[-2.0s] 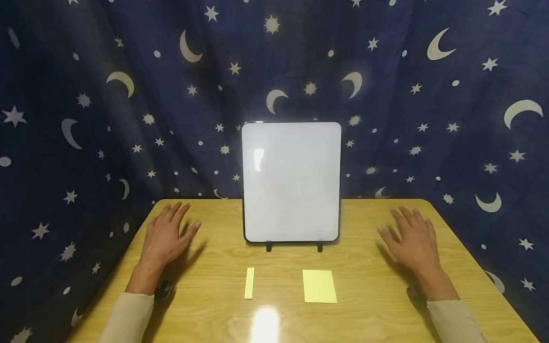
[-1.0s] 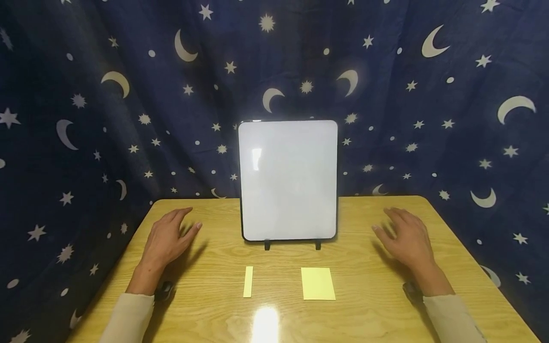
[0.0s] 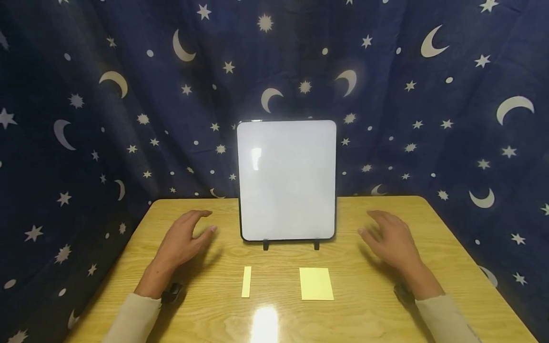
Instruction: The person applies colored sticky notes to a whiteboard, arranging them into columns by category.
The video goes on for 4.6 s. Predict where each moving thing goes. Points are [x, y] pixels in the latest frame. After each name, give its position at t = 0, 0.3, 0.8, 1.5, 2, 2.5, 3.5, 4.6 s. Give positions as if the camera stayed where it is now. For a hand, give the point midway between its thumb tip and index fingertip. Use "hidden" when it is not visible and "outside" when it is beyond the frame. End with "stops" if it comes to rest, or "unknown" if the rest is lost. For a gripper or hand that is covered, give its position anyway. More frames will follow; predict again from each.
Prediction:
left hand: [213, 221] [222, 223] [234, 230] [252, 239] [266, 244] [284, 251] [303, 263] [309, 278]
right hand: [368, 222] [364, 224] [361, 229] [354, 232] [349, 236] [344, 242] [330, 254] [322, 271]

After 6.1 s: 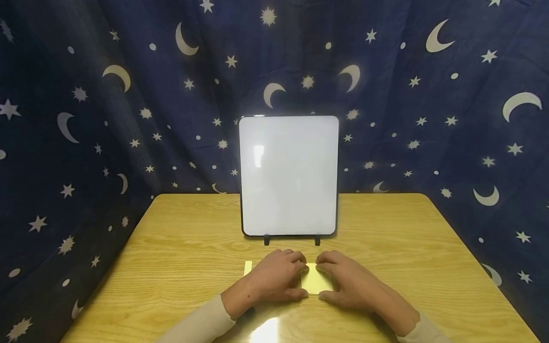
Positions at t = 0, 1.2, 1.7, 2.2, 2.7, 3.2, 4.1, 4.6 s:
left hand: [309, 282] [308, 280] [308, 280] [308, 280] [302, 286] [305, 291] [316, 319] [317, 314]

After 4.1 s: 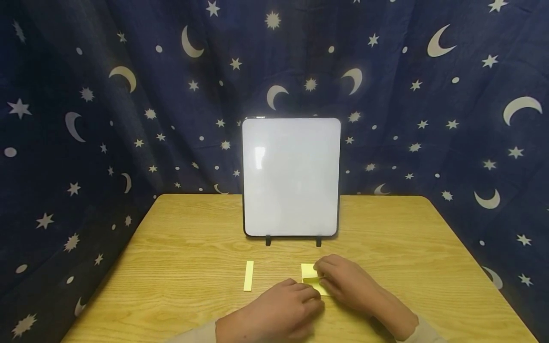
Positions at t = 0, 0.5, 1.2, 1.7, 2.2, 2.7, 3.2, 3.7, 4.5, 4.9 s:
square yellow sticky note: [313, 272] [313, 272] [312, 271] [314, 270] [314, 268] [314, 266] [314, 264] [314, 261] [315, 237] [313, 224]
right hand: [324, 280] [324, 280] [322, 280] [323, 275] [324, 273] [325, 269] [325, 265] [325, 260] [325, 240] [324, 227]

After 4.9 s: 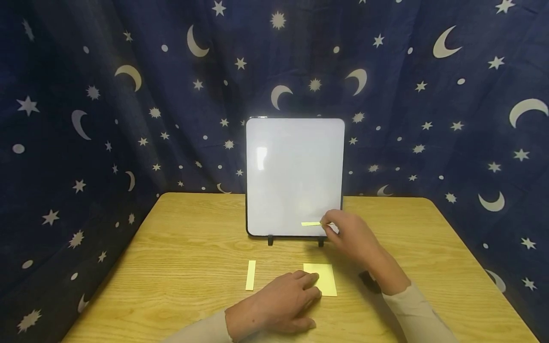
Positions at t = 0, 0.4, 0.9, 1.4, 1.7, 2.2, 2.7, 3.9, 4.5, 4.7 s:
square yellow sticky note: [316, 224] [316, 213] [316, 204] [316, 196] [316, 195] [320, 184] [321, 174] [318, 158] stops
left hand: [318, 313] [318, 313] [319, 312] [315, 289] [300, 249] [258, 204] [243, 195] [248, 203] stops
right hand: [327, 227] [328, 215] [329, 207] [329, 200] [328, 196] [330, 185] [329, 176] [325, 158] stops

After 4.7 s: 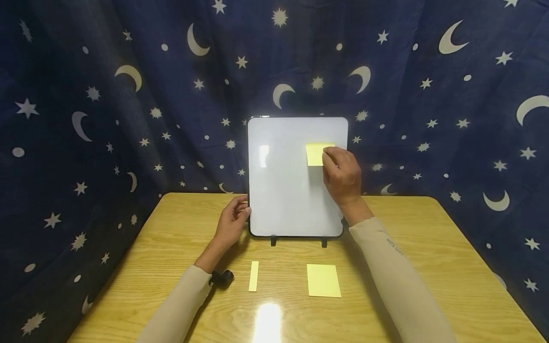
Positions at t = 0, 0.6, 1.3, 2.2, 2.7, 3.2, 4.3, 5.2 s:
left hand: [251, 204] [251, 204] [251, 204] [251, 204] [251, 204] [247, 196] [297, 170] [322, 163]
right hand: [327, 155] [327, 155] [328, 159] [320, 161] [323, 164] stops

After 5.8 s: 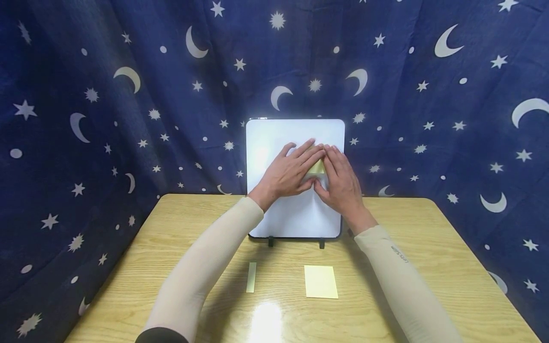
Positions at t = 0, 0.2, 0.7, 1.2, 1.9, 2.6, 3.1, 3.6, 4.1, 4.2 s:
right hand: [321, 165] [322, 166] [321, 166] [322, 166] [325, 166] [326, 170] [324, 172] [324, 182] [325, 196] [325, 199]

